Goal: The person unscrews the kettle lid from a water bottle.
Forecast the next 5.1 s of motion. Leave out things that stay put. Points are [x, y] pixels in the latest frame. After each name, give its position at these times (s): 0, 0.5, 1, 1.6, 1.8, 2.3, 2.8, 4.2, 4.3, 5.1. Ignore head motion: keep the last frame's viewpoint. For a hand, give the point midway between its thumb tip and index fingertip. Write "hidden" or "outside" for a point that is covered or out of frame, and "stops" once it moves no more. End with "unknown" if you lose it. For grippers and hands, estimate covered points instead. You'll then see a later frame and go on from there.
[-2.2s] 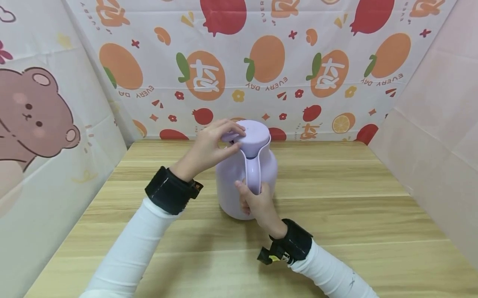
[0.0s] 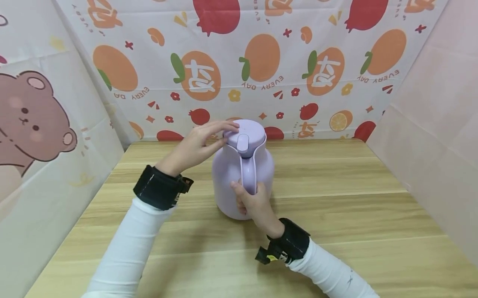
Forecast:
purple and white kettle lid: [246, 135] [246, 135] [246, 135] [245, 133] [246, 134] [247, 135] [249, 133] [235, 107] [229, 106] [197, 121]
left hand: [221, 137] [221, 139] [222, 139] [228, 141] [231, 140] [238, 141] [256, 135] [230, 93] [222, 90] [174, 102]

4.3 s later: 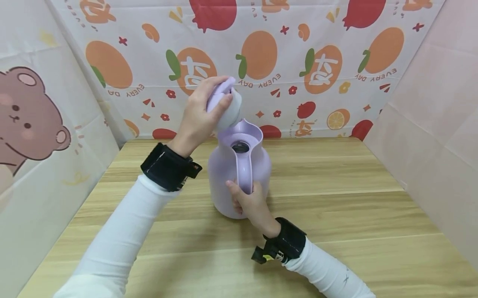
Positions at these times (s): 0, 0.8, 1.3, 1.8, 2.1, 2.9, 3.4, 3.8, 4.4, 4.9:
purple and white kettle lid: [225, 104] [193, 119] [180, 135] [171, 160] [169, 168] hidden hidden hidden [168, 189] [168, 189]
left hand: [217, 88] [169, 99] [155, 119] [147, 145] [145, 155] unknown

